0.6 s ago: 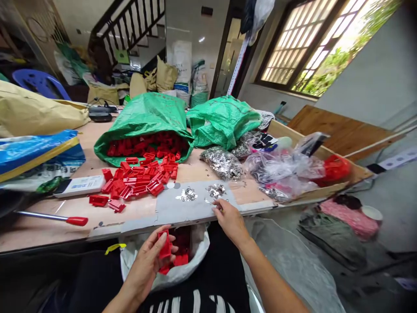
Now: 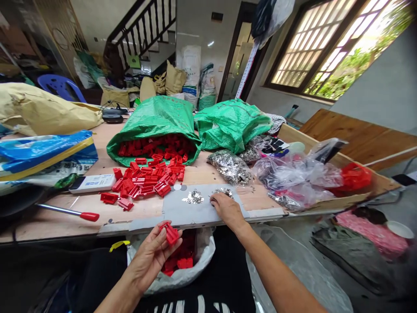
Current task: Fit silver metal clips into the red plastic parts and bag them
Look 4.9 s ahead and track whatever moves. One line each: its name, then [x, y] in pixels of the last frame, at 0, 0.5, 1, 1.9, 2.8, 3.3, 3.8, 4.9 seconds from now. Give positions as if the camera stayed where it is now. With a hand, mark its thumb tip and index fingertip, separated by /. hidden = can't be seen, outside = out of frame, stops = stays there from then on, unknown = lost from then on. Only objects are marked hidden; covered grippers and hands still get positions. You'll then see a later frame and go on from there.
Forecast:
red plastic part: [171, 233] [166, 219] [167, 222] [167, 222] [175, 225] [176, 222] [175, 222] [170, 227]
small silver metal clip: hidden [184, 213] [175, 218] [178, 216] hidden hidden hidden hidden
thin metal pick tool: [211, 210] [196, 213] [185, 220] [190, 214] [188, 221] [189, 219] [190, 216] [188, 223]
left hand: [169, 230]/[168, 223] [170, 225]/[164, 210] [172, 228]/[168, 213] [172, 229]/[168, 213] [182, 233]/[179, 217] [184, 230]/[178, 211] [181, 228]/[177, 213] [174, 231]/[171, 217]
right hand: [214, 202]/[211, 201] [187, 212]/[188, 216] [177, 220]/[174, 223] [179, 218]/[179, 219] [183, 224]/[183, 228] unknown

